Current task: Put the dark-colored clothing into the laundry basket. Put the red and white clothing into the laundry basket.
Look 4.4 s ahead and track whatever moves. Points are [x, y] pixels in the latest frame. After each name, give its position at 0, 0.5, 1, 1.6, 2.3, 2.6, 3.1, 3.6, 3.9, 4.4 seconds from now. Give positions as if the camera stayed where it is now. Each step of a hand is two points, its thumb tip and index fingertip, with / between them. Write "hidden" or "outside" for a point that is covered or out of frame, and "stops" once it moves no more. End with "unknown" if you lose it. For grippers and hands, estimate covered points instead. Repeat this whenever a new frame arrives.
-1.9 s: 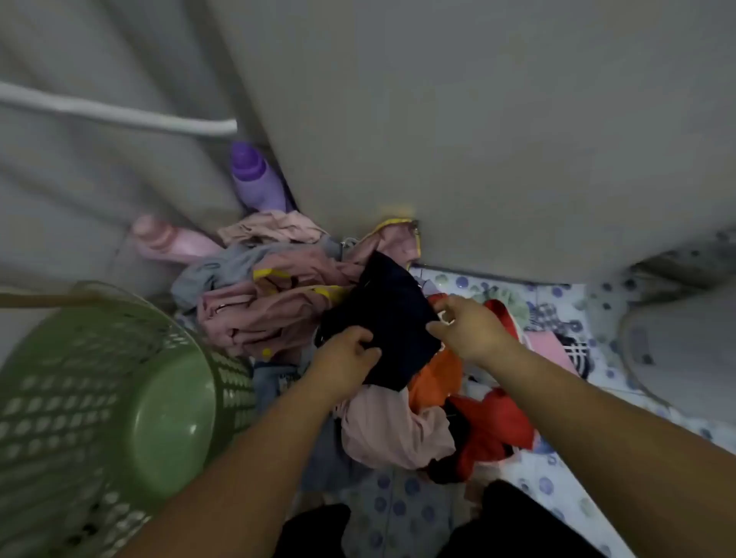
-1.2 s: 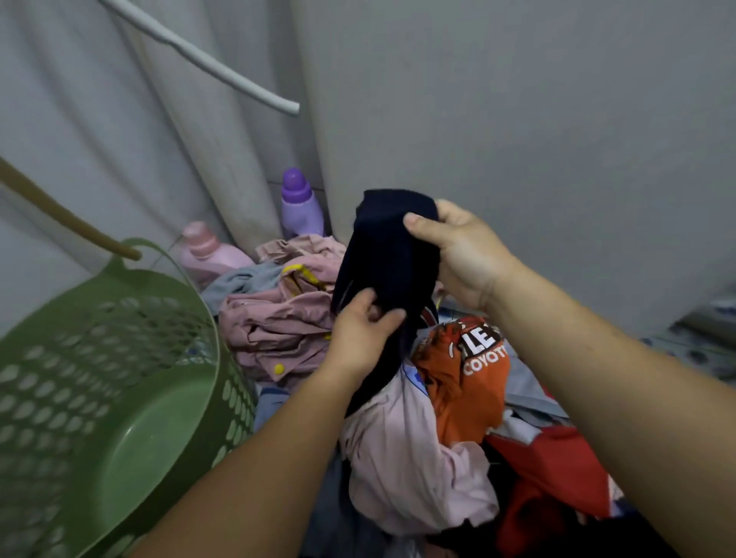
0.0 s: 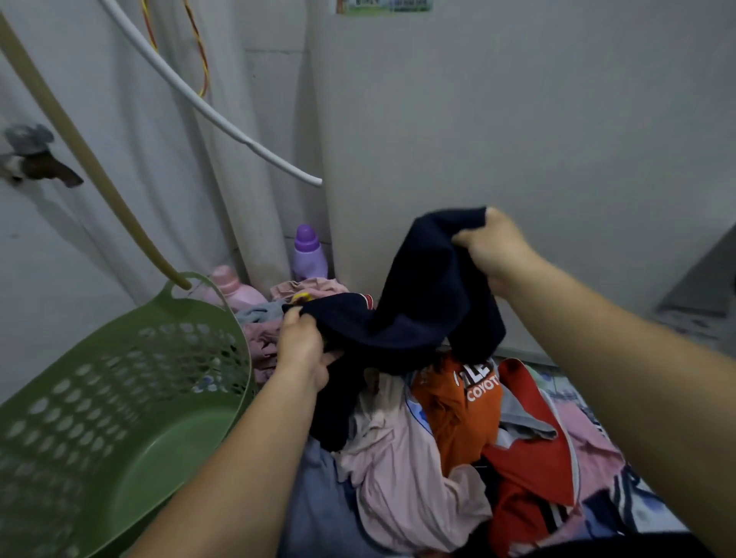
dark navy garment with striped trim: [414, 301] [325, 282] [178, 295] [240, 419] [251, 392] [104, 376] [152, 449] stops
red and white jacket: [531, 460] [531, 460] [531, 460] [531, 460] [531, 460] [531, 460] [531, 460] [531, 460] [519, 462] [513, 444]
left hand: [314, 315]/[324, 298] [282, 175]/[299, 165] outside/[16, 252] [125, 394]/[114, 365] [195, 391]/[204, 381] outside [61, 452]/[77, 410] [378, 402]/[389, 379] [476, 452]/[483, 429] [494, 436]/[471, 368]
right hand: [454, 245]/[442, 234] [330, 352]/[344, 268] [233, 258]/[234, 254] [258, 365]/[267, 330] [254, 339]/[239, 336] [87, 272]/[42, 264] [210, 385]/[220, 361] [460, 359]/[454, 357] [534, 460]/[556, 427] [483, 340]/[488, 345]

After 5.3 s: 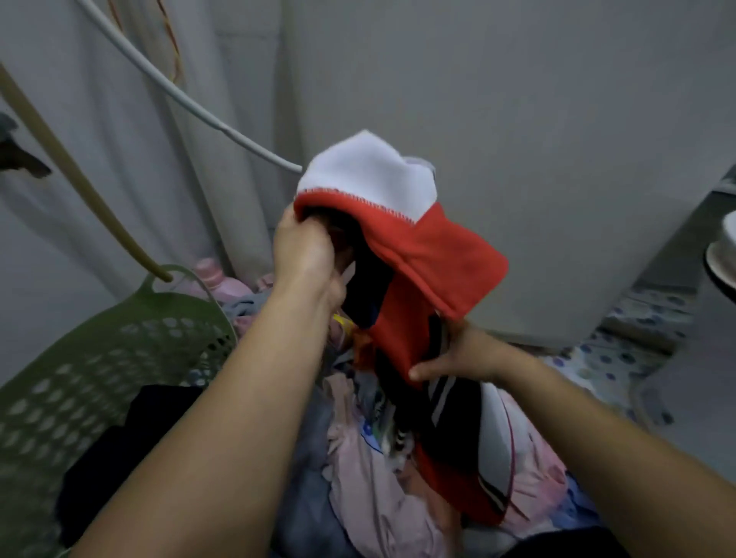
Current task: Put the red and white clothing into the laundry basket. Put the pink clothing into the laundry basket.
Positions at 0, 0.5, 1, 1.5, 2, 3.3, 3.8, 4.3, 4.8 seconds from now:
red and white jacket: [408, 299] [323, 306] [132, 286] [160, 415] [198, 388] [113, 419] [137, 452] [106, 478] [106, 478]
pink jacket with yellow stripes: [336, 331] [336, 331] [336, 331] [336, 331] [336, 331] [336, 331] [336, 331] [280, 321] [290, 313]
left hand: [332, 216]/[337, 191] [180, 246]/[203, 226] outside outside [203, 456]/[191, 380] [30, 437]/[28, 409] [128, 427]/[137, 393] [232, 342]/[242, 315] [253, 321]/[259, 295]
right hand: [410, 373]/[417, 301] [429, 320]/[417, 309] [151, 159]/[128, 107] [129, 322]/[141, 305] [265, 397]/[264, 305] [112, 422]/[123, 387] [220, 367]/[243, 344] [294, 336]/[304, 319] [312, 313]/[316, 315]

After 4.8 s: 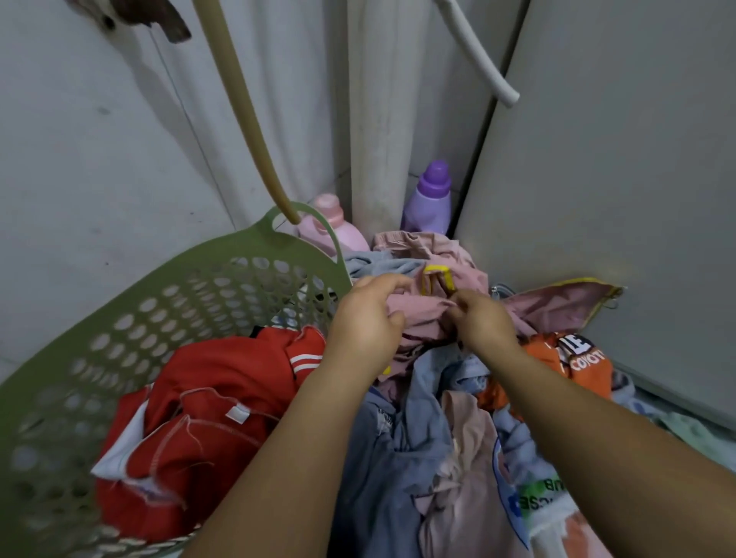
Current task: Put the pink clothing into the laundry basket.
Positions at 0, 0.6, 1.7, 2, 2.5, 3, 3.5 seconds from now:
pink jacket with yellow stripes: [431, 305] hidden hidden [119, 434] [205, 417] [228, 361] [237, 388]
left hand: [394, 313]/[407, 277] [463, 351]/[432, 279] outside outside [235, 368]/[193, 304] [288, 396]/[258, 329] [289, 394]/[263, 328]
right hand: [451, 307]/[453, 309] [612, 137]/[624, 148] [261, 377]/[296, 179] [207, 444]/[200, 303] [339, 383]/[343, 266] [376, 318]/[373, 192] [379, 338]/[373, 316]

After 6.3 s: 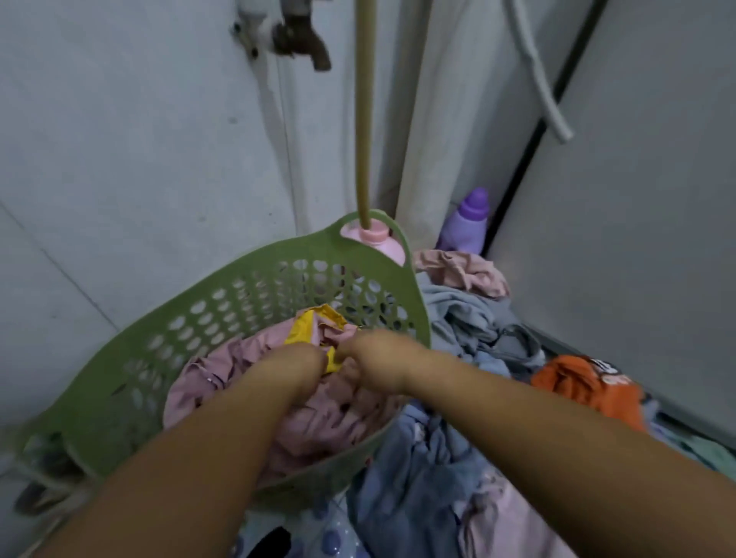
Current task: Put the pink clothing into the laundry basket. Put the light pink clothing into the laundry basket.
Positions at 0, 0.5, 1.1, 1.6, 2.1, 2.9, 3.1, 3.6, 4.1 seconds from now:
pink jacket with yellow stripes: [305, 397] [280, 379] stops
light pink shirt: [512, 520] [512, 520] [511, 535] [545, 480] [566, 504] [533, 436] [530, 390] [334, 339] [299, 405]
left hand: [307, 384]/[315, 369] [476, 414]/[498, 380] [482, 553]/[482, 526] [551, 557]/[494, 457] [513, 408]/[531, 425] [497, 442]/[448, 351] [534, 411]/[501, 343] [274, 301]/[228, 278] [360, 391]/[361, 357]
right hand: [344, 371]/[337, 359] [591, 442]/[566, 411] [559, 549]/[561, 546] [665, 430]/[701, 467] [657, 422]/[675, 452] [606, 404]/[586, 400] [587, 368]/[581, 358] [423, 386]/[449, 317] [441, 408]/[448, 360]

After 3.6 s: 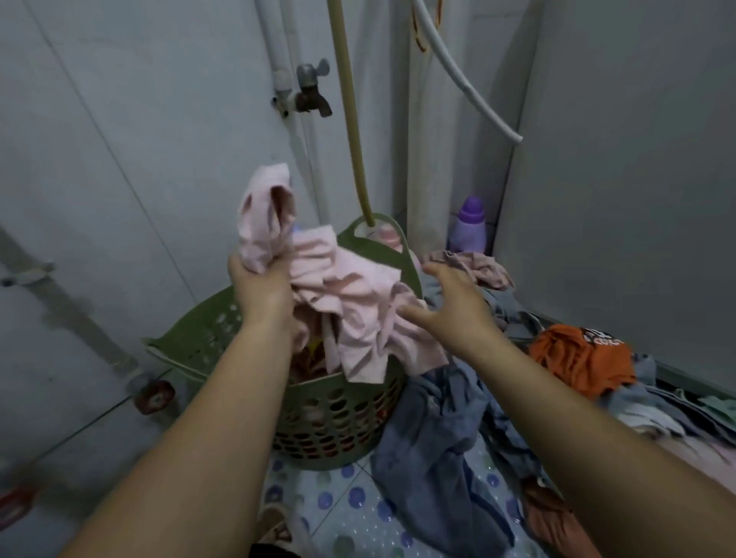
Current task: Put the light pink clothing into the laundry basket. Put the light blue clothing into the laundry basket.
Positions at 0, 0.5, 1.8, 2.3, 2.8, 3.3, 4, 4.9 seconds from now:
light pink shirt: [339, 288] [318, 346] [310, 348] stops
light blue pants: [437, 454] [437, 454] [454, 439] [486, 383] [522, 378] [517, 379] [523, 319] [481, 314]
left hand: [294, 250]/[267, 242] [358, 322]/[360, 302] [439, 370]/[450, 348] [493, 384]/[466, 355] [496, 333]/[490, 334] [489, 294]/[475, 297] [495, 386]/[485, 373] [526, 188]/[475, 174]
right hand: [397, 306]/[418, 264] [427, 345]/[434, 313] [464, 388]/[461, 396] [516, 280]/[495, 278] [547, 282]/[551, 255] [579, 364]/[584, 326] [605, 231]/[621, 203] [493, 202]/[492, 197]

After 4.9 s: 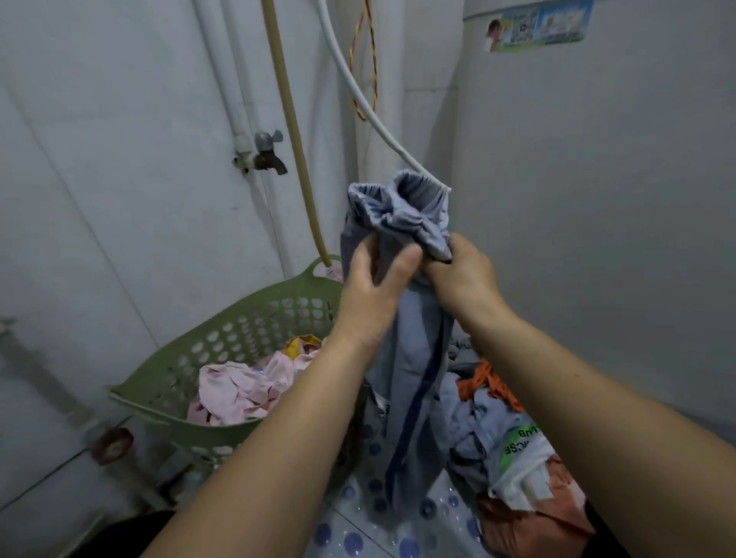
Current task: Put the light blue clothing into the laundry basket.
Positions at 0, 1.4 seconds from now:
light blue pants: [408, 339] [266, 355]
left hand: [425, 243]/[398, 228] [225, 369]/[210, 336]
right hand: [415, 249]/[416, 244] [340, 328]/[353, 337]

